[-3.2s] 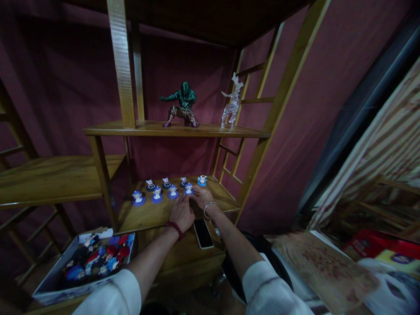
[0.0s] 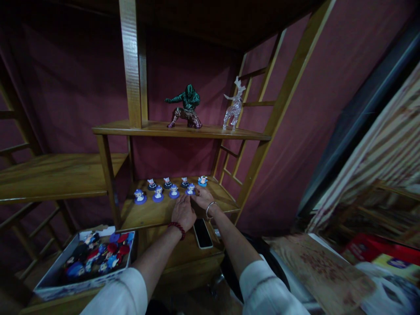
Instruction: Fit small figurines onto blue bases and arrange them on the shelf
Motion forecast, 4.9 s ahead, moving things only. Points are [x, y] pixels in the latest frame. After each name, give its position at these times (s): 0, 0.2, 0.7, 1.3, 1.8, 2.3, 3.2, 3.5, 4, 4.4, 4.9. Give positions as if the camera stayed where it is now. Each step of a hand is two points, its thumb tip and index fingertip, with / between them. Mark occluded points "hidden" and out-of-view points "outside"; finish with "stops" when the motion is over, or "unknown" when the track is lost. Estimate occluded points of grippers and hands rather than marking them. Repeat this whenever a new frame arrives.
left hand: [190, 209]/[191, 196] [190, 208]/[191, 196] [190, 208]/[190, 195] [190, 208]/[190, 194] [190, 207]/[191, 196] [190, 208]/[192, 196] [189, 210]/[193, 199] [188, 213]/[194, 205] [186, 226]/[194, 217] [183, 237]/[193, 226] [166, 253]/[178, 242]
right hand: [192, 195]/[190, 190] [192, 194]/[190, 191] [191, 194]/[189, 191] [190, 193]/[189, 190] [190, 194]/[189, 185] [190, 196]/[190, 186] [195, 200]/[195, 190] [197, 201]/[196, 191] [197, 205]/[194, 202] [194, 216]/[190, 211] [179, 235]/[172, 230]

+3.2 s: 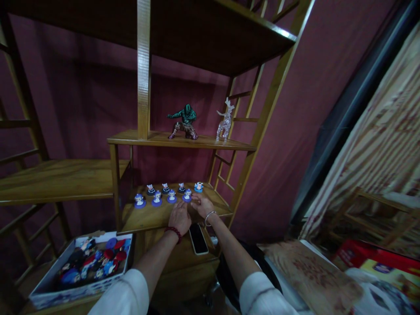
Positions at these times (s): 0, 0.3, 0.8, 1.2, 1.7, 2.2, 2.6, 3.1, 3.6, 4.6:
left hand: [185, 213]/[189, 203] [185, 216]/[190, 208] [183, 227]/[190, 219] [180, 237]/[190, 227] [164, 252]/[175, 242] [147, 268]/[155, 263] [131, 276]/[139, 271] [113, 280]/[122, 274] [102, 285]/[112, 275] [89, 275]/[87, 283]
right hand: [191, 204]/[191, 195] [193, 205]/[192, 196] [193, 209]/[190, 206] [190, 218]/[186, 214] [176, 236]/[170, 231] [156, 258]/[148, 256] [139, 270]/[131, 265] [122, 273]/[113, 269] unknown

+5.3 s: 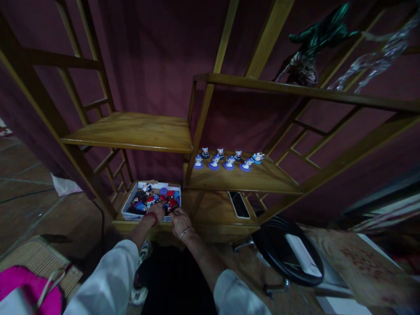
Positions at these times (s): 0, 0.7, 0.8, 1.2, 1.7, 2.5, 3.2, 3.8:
right hand: [173, 223]/[169, 219] [172, 222]/[169, 219] [172, 223]/[169, 220] [172, 222]/[170, 220] [172, 222]/[169, 220] [173, 222]/[168, 219] [177, 211]/[172, 207] [174, 207]/[173, 207]

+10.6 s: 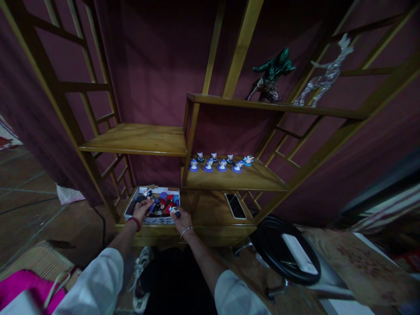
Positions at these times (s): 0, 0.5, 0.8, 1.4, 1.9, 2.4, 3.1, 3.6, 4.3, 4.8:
small white and black figurine: [174, 211] [175, 213] [176, 213] [174, 213] [172, 208] [171, 206] [168, 205] stops
round blue base: hidden [151, 209] [153, 210] [156, 212] [160, 209] stops
left hand: [155, 201]/[154, 202] [153, 203]/[154, 201] [151, 205]/[155, 202] [154, 208]/[157, 206] [156, 206]/[158, 204] [156, 209]/[159, 204] [158, 209]/[158, 203] [158, 209]/[158, 204] [159, 207]/[159, 202] [159, 209]/[160, 207]
right hand: [173, 213]/[172, 210] [174, 215]/[172, 212] [175, 216]/[173, 213] [172, 214]/[172, 210] [169, 211]/[169, 209] [168, 208]/[168, 207] [166, 207]/[166, 206] [164, 207]/[164, 205] [164, 206]/[163, 204] [166, 209]/[165, 209]

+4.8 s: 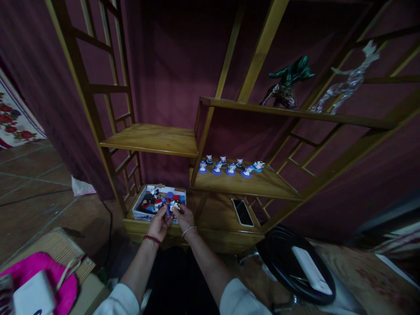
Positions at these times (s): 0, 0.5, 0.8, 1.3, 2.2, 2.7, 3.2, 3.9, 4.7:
small white and black figurine: [175, 206] [176, 208] [178, 210] [184, 211] [193, 213] [197, 215] [198, 216] stops
round blue base: [169, 210] [169, 214] [170, 213] [174, 216] [183, 219] [187, 221] stops
left hand: [167, 207]/[168, 206] [167, 212]/[168, 208] [168, 211]/[169, 206] [172, 215]/[174, 207] [182, 221]/[181, 208] [186, 222]/[185, 208] [186, 222]/[186, 212] [187, 223]/[188, 216] [187, 223]/[189, 220]
right hand: [173, 208]/[172, 208] [174, 212]/[174, 208] [177, 212]/[176, 207] [182, 215]/[184, 206] [193, 219]/[193, 210] [197, 219]/[197, 209] [197, 222]/[197, 211] [199, 224]/[198, 212] [196, 225]/[195, 214]

